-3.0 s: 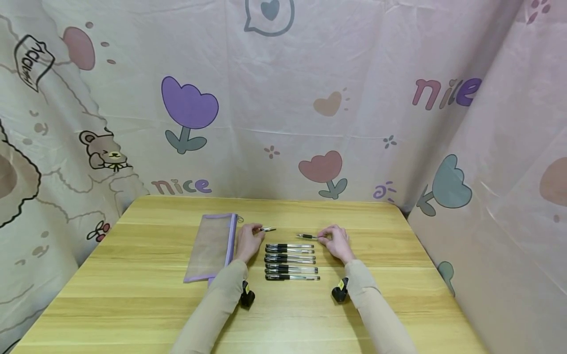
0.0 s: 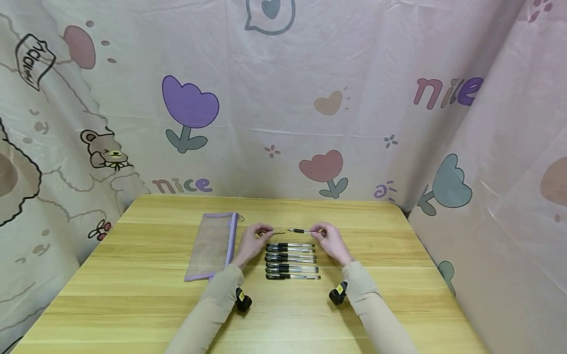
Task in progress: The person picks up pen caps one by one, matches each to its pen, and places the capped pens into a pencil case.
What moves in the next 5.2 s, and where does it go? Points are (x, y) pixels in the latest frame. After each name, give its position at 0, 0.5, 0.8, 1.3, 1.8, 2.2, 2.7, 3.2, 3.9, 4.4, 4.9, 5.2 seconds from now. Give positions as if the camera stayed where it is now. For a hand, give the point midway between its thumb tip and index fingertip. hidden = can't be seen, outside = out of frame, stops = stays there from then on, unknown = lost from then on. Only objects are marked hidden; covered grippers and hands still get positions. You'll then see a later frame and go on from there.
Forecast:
clear pen with black grip: (307, 232) (305, 231) (303, 232) (302, 233) (301, 233) (298, 234) (296, 237) (295, 236) (292, 236) stops
left hand: (267, 234) (267, 234) (268, 235) (268, 235) (270, 235) (271, 236) (269, 238) (268, 237) (263, 235) (263, 236) (254, 235) (230, 243)
right hand: (305, 234) (302, 234) (302, 235) (301, 236) (300, 235) (297, 236) (294, 239) (294, 238) (305, 239) (304, 241) (307, 242) (310, 248)

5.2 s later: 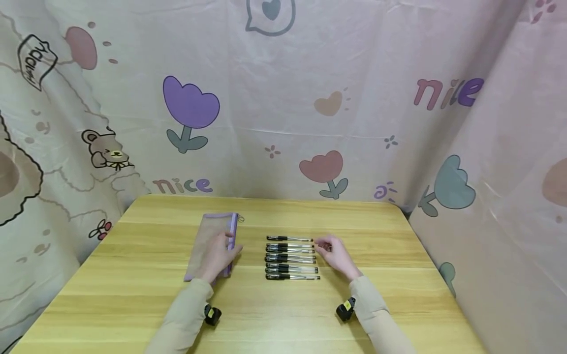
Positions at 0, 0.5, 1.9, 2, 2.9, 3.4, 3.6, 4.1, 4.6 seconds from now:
purple mesh pencil case: (211, 243) (211, 243) (215, 245) (215, 246) (221, 250) stops
left hand: (230, 244) (223, 263) (223, 270) (223, 271) stops
right hand: (310, 248) (311, 256) (313, 259) (312, 260) (307, 283) stops

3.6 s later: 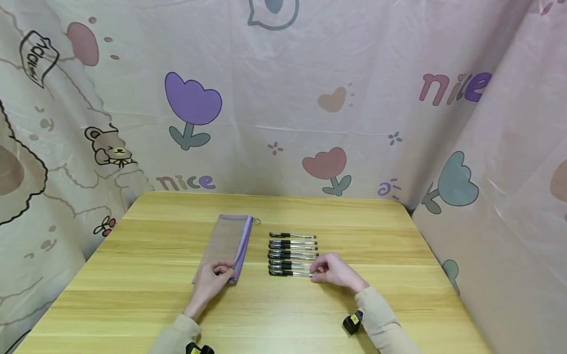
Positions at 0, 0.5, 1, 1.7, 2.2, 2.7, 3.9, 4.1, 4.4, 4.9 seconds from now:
clear pen with black grip: (296, 274) (296, 274) (296, 271) (295, 256) (282, 253) (270, 245) (240, 246) (235, 246) (229, 248) (228, 249)
right hand: (305, 282) (305, 280) (306, 280) (295, 273) (277, 268) (261, 259) (228, 255) (227, 255) (228, 255) (246, 257)

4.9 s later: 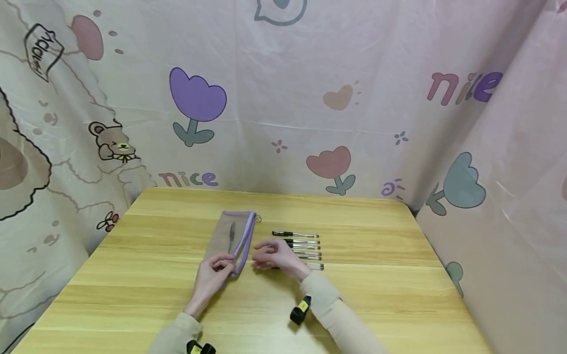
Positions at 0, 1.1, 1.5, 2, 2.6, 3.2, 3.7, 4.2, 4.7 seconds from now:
clear pen with black grip: (311, 267) (311, 267) (311, 267) (298, 268) (298, 268) (288, 258) (276, 245) (265, 244) (250, 241)
right hand: (249, 255) (298, 268) (298, 268) (298, 271) (298, 272) (289, 263) (274, 254) (258, 253) (243, 247)

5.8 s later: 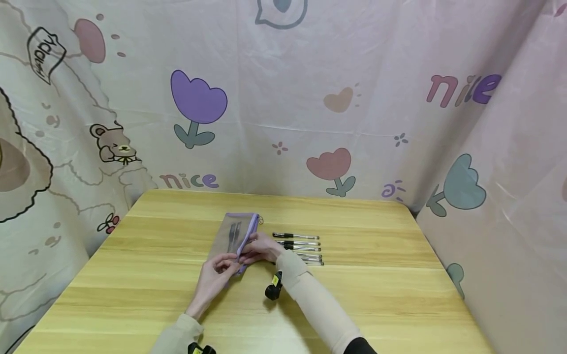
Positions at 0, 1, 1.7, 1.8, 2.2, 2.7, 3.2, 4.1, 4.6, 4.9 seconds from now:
clear pen with black grip: (309, 263) (309, 263) (309, 263) (309, 263) (297, 265) (296, 264) (296, 264) (292, 259) (287, 252) (281, 247)
right hand: (232, 253) (296, 264) (300, 268) (299, 269) (300, 268) (298, 267) (298, 267) (294, 265) (286, 260) (279, 257)

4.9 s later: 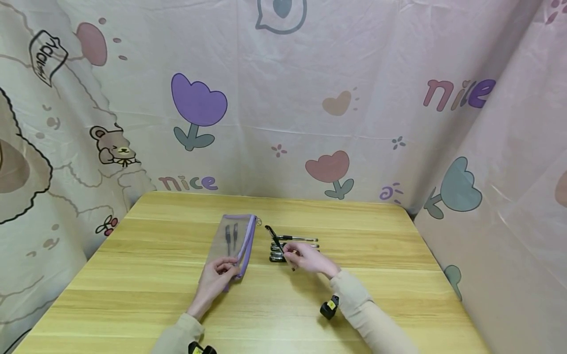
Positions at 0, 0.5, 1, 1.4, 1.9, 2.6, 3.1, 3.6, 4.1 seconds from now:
clear pen with black grip: (281, 248) (270, 243) (261, 241) (251, 241) (242, 243) (237, 243) stops
right hand: (278, 259) (262, 253) (252, 249) (241, 248) (234, 247) (232, 252) (259, 257) (300, 263) (298, 266)

